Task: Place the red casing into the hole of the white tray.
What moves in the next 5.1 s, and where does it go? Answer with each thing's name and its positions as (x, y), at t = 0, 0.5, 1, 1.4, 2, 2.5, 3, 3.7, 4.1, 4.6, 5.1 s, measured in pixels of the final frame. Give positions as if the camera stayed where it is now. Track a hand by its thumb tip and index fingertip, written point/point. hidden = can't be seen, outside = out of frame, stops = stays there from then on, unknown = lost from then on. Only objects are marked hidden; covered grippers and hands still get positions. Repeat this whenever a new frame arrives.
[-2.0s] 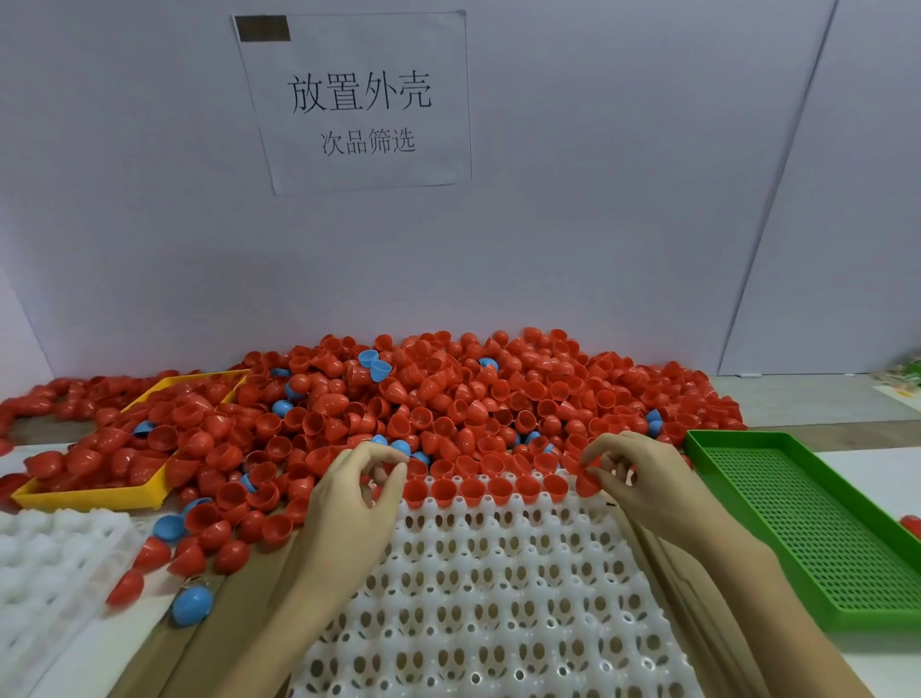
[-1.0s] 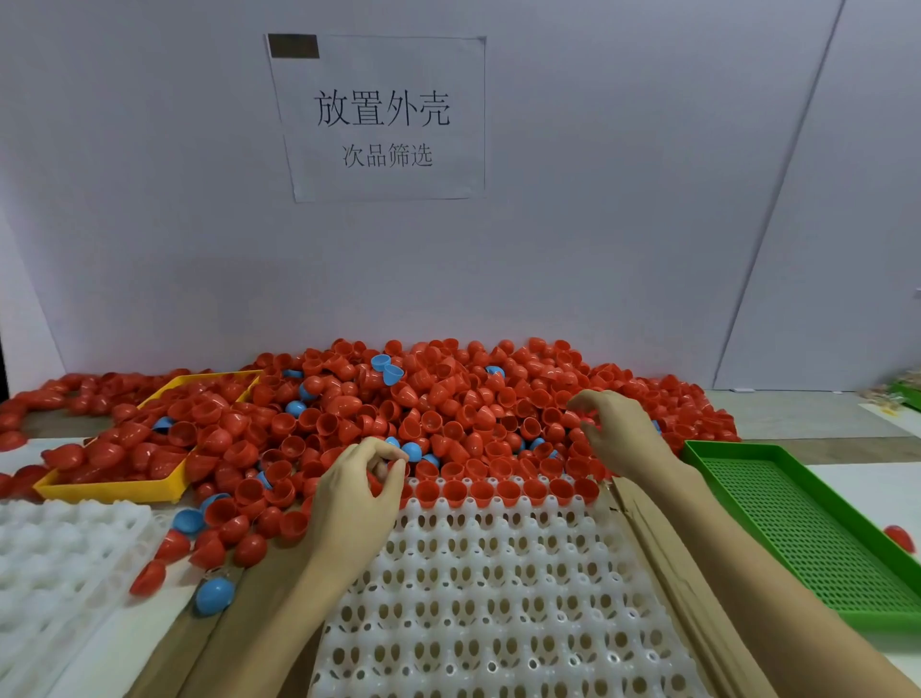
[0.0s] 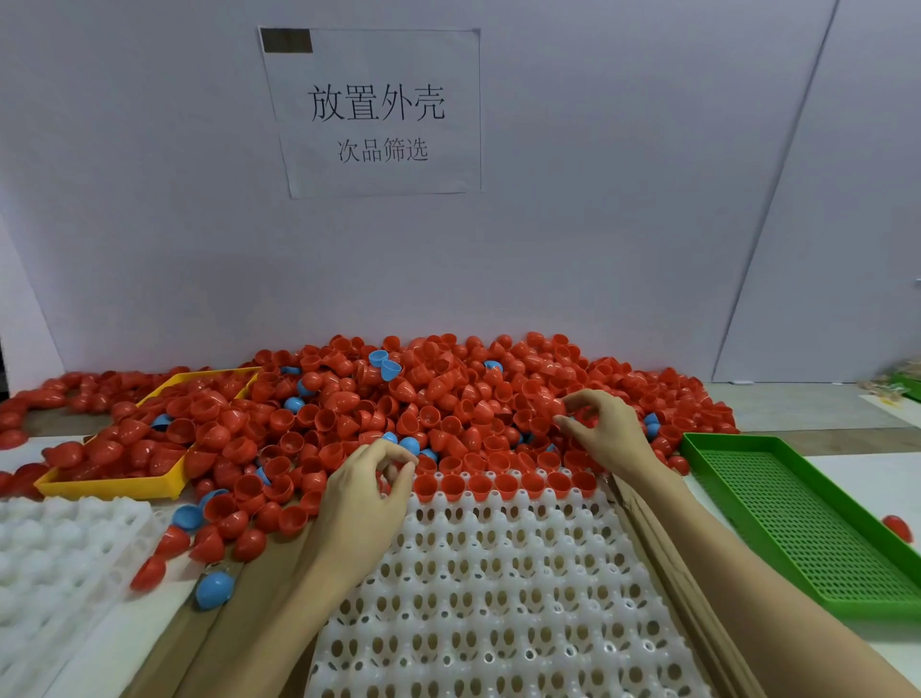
red hinged plastic casing: (564, 412) (495, 446) (499, 464) (493, 474) (366, 498) (360, 525) (383, 517) stops
red hinged plastic casing: hidden hidden hidden hidden hidden hidden (390, 429) (457, 426) (491, 486) (503, 488) (510, 494)
left hand: (407, 466)/(415, 469) (480, 492)/(485, 439) (503, 502)/(507, 474) (490, 495)/(494, 465) (372, 490)/(379, 480) (374, 513)/(380, 498) (392, 424)/(402, 408) (466, 433)/(465, 420) (506, 507)/(501, 479) (488, 476)/(499, 472) (511, 488)/(516, 495)
right hand: (557, 418)/(562, 403) (515, 461)/(506, 427) (508, 469)/(493, 454) (513, 463)/(512, 517) (538, 446)/(517, 477) (546, 446)/(525, 475) (560, 433)/(538, 468) (557, 439)/(535, 465) (518, 496)/(499, 462) (500, 510)/(493, 480) (509, 486)/(499, 446)

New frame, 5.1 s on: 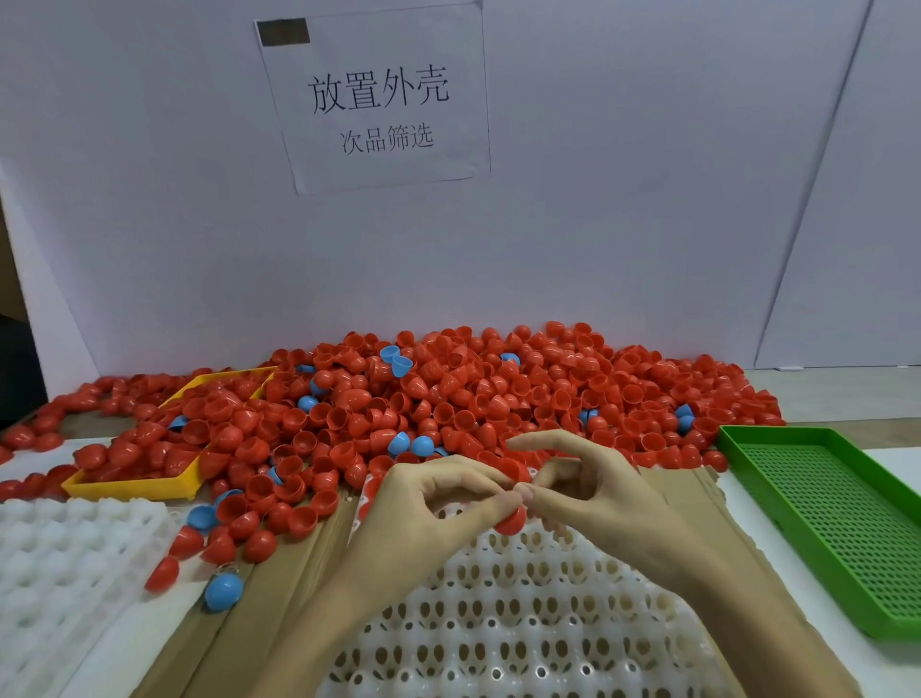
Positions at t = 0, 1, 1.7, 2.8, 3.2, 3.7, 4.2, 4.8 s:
red hinged plastic casing: (509, 499) (454, 495) (395, 530) (398, 529) (407, 531) stops
left hand: (515, 491)/(523, 498) (463, 485)/(457, 473) (409, 516)/(416, 509) (409, 496)/(423, 485) (485, 410)/(496, 381) (509, 424)/(503, 411) (485, 396)/(482, 387) (507, 445)/(520, 434)
right hand: (517, 488)/(507, 444) (516, 507)/(498, 511) (569, 460)/(547, 470) (578, 455)/(559, 461) (587, 452)/(566, 458) stops

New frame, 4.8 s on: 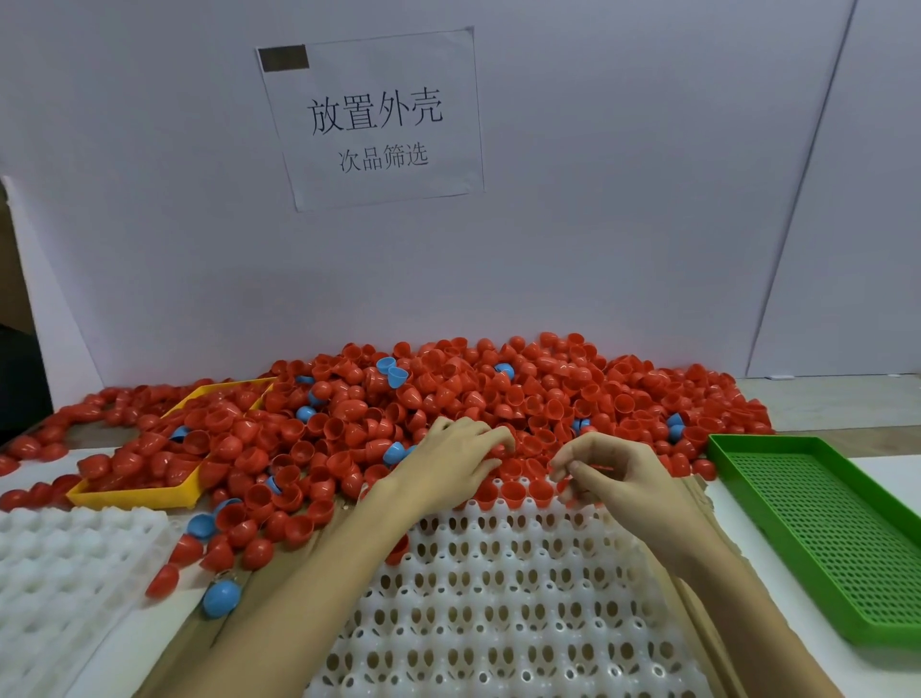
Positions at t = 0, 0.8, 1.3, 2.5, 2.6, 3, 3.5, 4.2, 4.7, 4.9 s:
red hinged plastic casing: (497, 450) (511, 477) (492, 492) (420, 539) stops
blue hinged plastic casing: (399, 453) (399, 453) (399, 453) (399, 453) (399, 453) (410, 456) (442, 421) (490, 498) (463, 498) (451, 505)
left hand: (498, 454)/(512, 443) (507, 468)/(510, 438) (489, 483)/(486, 473) (442, 532)/(443, 523) (441, 522)/(443, 517) (417, 440)/(421, 424) (426, 414)/(434, 402) (466, 486)/(480, 475) (460, 500)/(467, 481) (451, 504)/(457, 491)
right hand: (576, 465)/(556, 471) (530, 490)/(516, 458) (513, 511)/(507, 477) (550, 473)/(527, 476) (552, 470)/(529, 473) (559, 467)/(534, 468) (558, 465)/(534, 462) (512, 491)/(490, 476) (493, 531)/(467, 489) (524, 480)/(501, 461)

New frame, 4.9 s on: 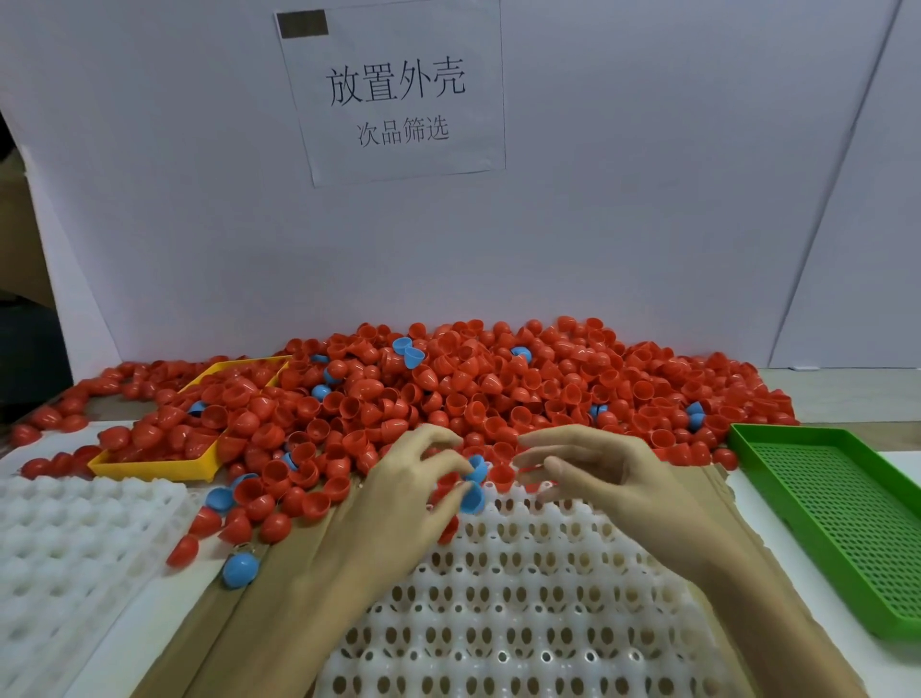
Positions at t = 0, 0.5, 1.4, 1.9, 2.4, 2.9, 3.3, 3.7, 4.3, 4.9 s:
blue hinged plastic casing: (473, 485) (477, 515) (486, 518) stops
red hinged plastic casing: hidden hidden (471, 412) (472, 404) (529, 454) (507, 482) (510, 514) stops
left hand: (470, 485)/(476, 472) (491, 514)/(491, 500) (470, 418)/(490, 397) (476, 409)/(477, 397) (516, 474)/(507, 465) (506, 475)/(510, 465) (519, 502)/(519, 496) (530, 522)/(528, 488) (459, 396)/(485, 359) (472, 373)/(480, 353)
right hand: (546, 462)/(522, 442) (564, 451)/(541, 446) (574, 445)/(553, 443) (577, 443)/(557, 437) (551, 453)/(529, 436) (525, 491)/(505, 457) (581, 440)/(560, 426) (580, 440)/(557, 436) (588, 437)/(566, 432) (588, 440)/(565, 436)

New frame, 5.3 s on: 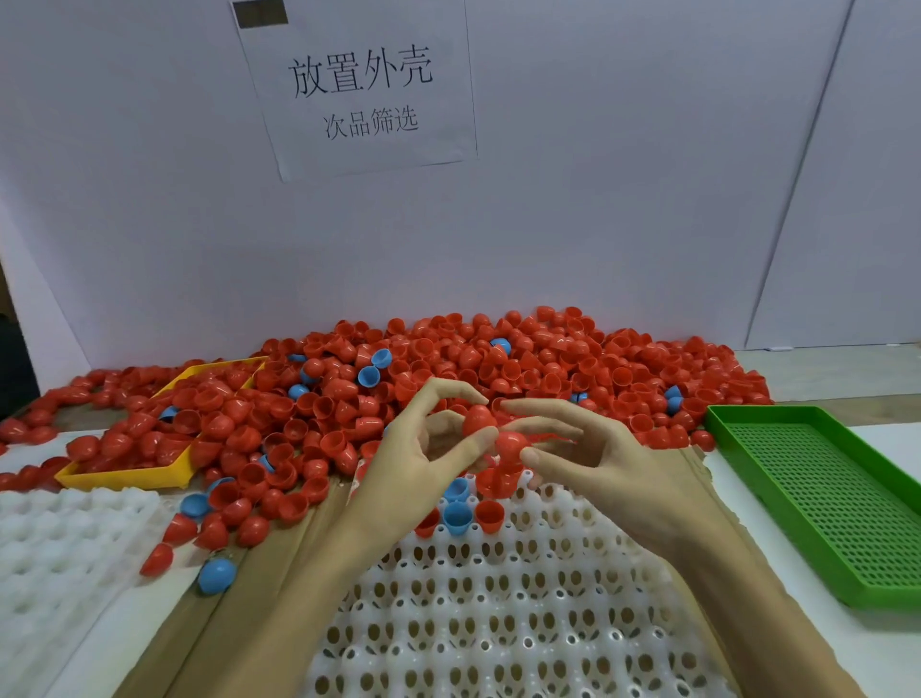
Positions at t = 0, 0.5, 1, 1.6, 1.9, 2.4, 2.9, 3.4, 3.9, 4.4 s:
red hinged plastic casing: (481, 425) (474, 441) (467, 445) (500, 444) (490, 462) (523, 503) stops
red hinged plastic casing: (511, 458) (514, 471) (595, 384) hidden hidden hidden hidden hidden hidden hidden
red hinged plastic casing: hidden hidden hidden hidden hidden hidden (487, 405) (466, 401) (510, 435) (505, 446)
left hand: (495, 433)/(488, 402) (482, 447)/(495, 419) (440, 446)/(454, 437) (483, 452)/(490, 437) (491, 477)/(499, 458) (521, 482)/(512, 496) (498, 410)/(502, 398) (475, 400)/(480, 382) (508, 435)/(487, 426) (496, 457)/(496, 426)
right hand: (520, 452)/(506, 408) (520, 454)/(499, 430) (597, 400)/(613, 366) (519, 446)/(502, 409) (513, 463)/(505, 412) (576, 403)/(576, 379) (586, 400)/(583, 380) (590, 398)/(579, 385) (514, 459)/(501, 423) (523, 443)/(508, 443)

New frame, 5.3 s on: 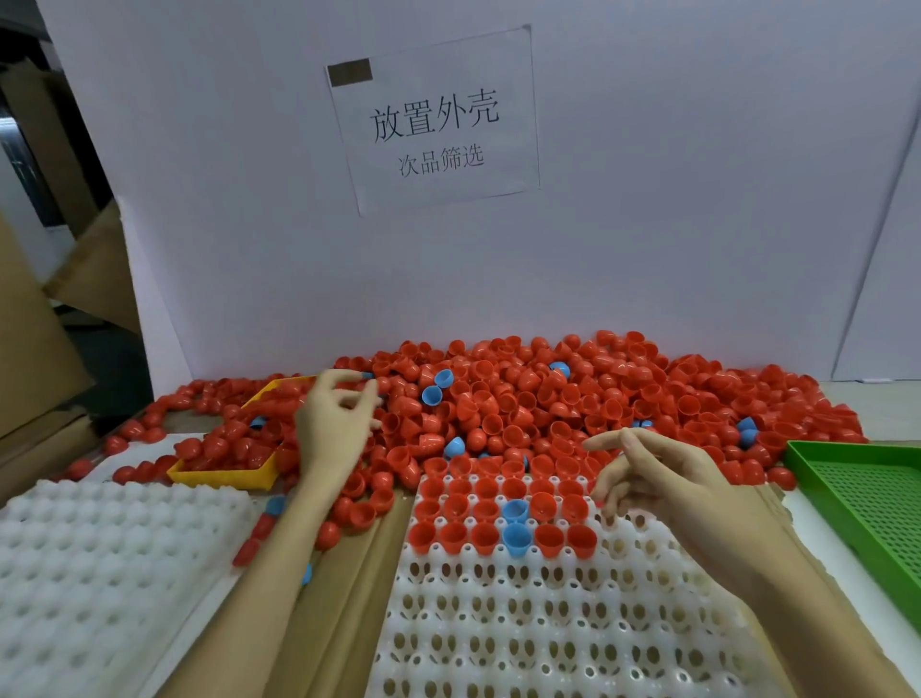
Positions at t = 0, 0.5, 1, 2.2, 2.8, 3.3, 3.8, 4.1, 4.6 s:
red hinged plastic casing: hidden (461, 400) (556, 458) (591, 490) (608, 528) (620, 539) (612, 528) stops
blue plastic half shell: (307, 574) (307, 574) (307, 574) (307, 574) (307, 574) (307, 574) (370, 526) (408, 496) (452, 475)
left hand: (372, 380)/(361, 374) (471, 402)/(469, 395) (559, 482)/(555, 469) (595, 484)/(610, 486) (624, 530)/(617, 528) (629, 552)/(638, 521) (323, 548)/(330, 487) (411, 489)/(408, 468) (446, 467)/(456, 459)
right hand: (623, 434)/(585, 448) (620, 439)/(584, 459) (594, 454)/(576, 423) (648, 425)/(623, 445) (662, 423)/(633, 442) stops

